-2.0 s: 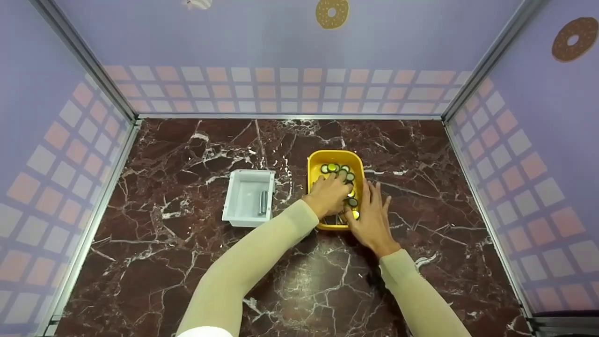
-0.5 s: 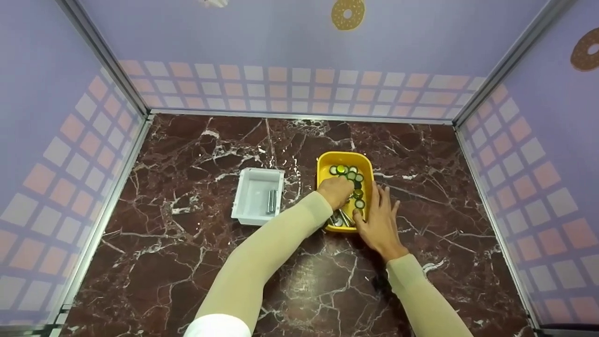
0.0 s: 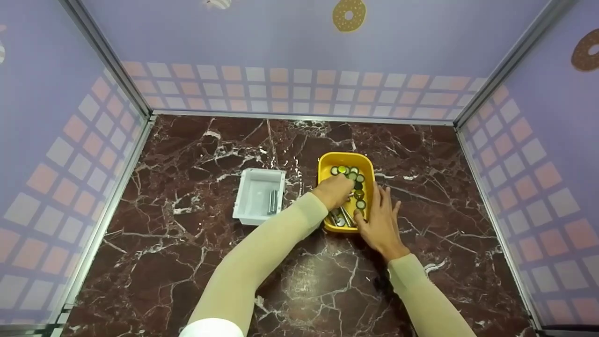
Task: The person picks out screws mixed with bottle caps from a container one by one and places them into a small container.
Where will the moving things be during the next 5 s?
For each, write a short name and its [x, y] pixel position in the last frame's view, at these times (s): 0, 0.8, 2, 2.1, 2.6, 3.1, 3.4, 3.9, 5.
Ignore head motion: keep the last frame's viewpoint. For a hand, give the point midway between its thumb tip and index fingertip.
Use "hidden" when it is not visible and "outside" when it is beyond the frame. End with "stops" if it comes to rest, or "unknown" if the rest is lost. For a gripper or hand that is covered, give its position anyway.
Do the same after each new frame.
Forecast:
silver screw: hidden [349, 186] [330, 185] [326, 187] [311, 189] [296, 187] [284, 187] [268, 186] [259, 198]
left hand: [345, 192] [344, 184] [329, 184] [326, 182] [312, 178] [297, 175] [286, 175] [270, 175] [258, 187]

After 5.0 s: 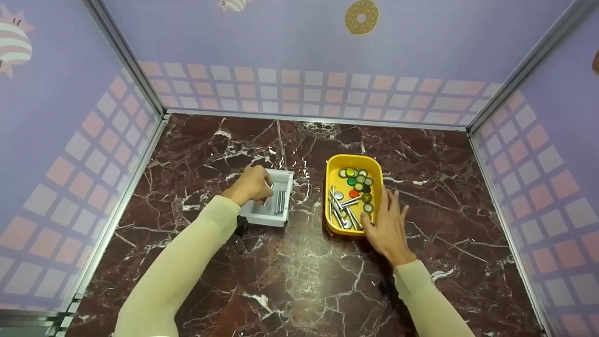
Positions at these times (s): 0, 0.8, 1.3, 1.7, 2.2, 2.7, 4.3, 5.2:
left hand: [266, 186] [269, 185] [281, 171] [311, 175] [335, 182] [350, 191] unknown

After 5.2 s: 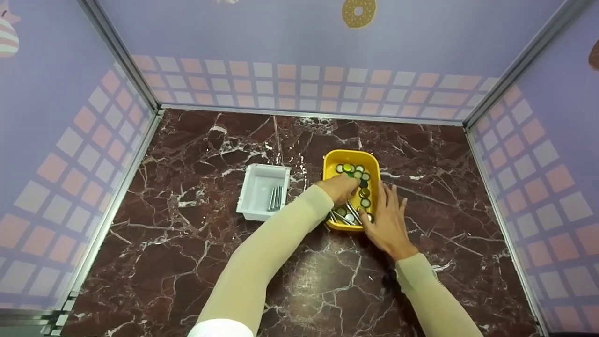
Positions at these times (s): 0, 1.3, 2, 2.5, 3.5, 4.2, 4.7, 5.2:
silver screw: hidden [353, 189] [351, 189] [344, 192] [332, 188] [314, 183] [303, 182] [291, 181]
left hand: [347, 193] [351, 190] [350, 185] [346, 184] [335, 181] [319, 174] [308, 173] [296, 171]

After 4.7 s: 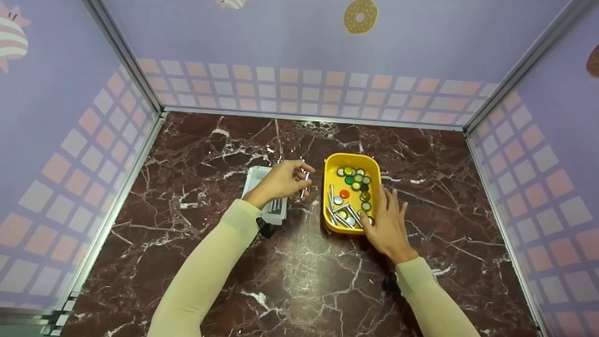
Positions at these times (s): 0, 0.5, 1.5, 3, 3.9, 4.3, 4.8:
silver screw: [304, 184] [292, 183] [272, 187] [267, 200] hidden hidden hidden
left hand: [310, 175] [298, 174] [276, 177] [267, 181] [273, 174] [287, 169] [310, 170]

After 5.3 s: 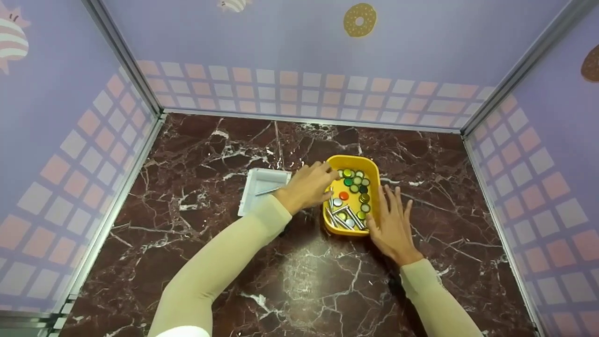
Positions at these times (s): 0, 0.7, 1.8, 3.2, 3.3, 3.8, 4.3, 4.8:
silver screw: [355, 218] [355, 218] hidden hidden hidden [351, 201] [350, 196] [342, 195]
left hand: [332, 182] [355, 197] [350, 210] [346, 205] [346, 205] [344, 201] [345, 194] [343, 191]

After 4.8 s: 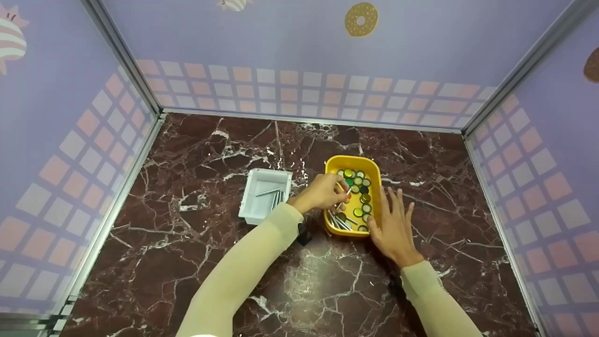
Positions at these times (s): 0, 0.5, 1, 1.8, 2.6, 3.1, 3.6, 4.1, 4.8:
silver screw: [343, 196] [333, 191] [315, 187] [280, 188] [266, 189] [267, 195] [269, 200] stops
left hand: [344, 192] [333, 184] [316, 178] [281, 177] [266, 182] [264, 184] [266, 177] [282, 171] [316, 175]

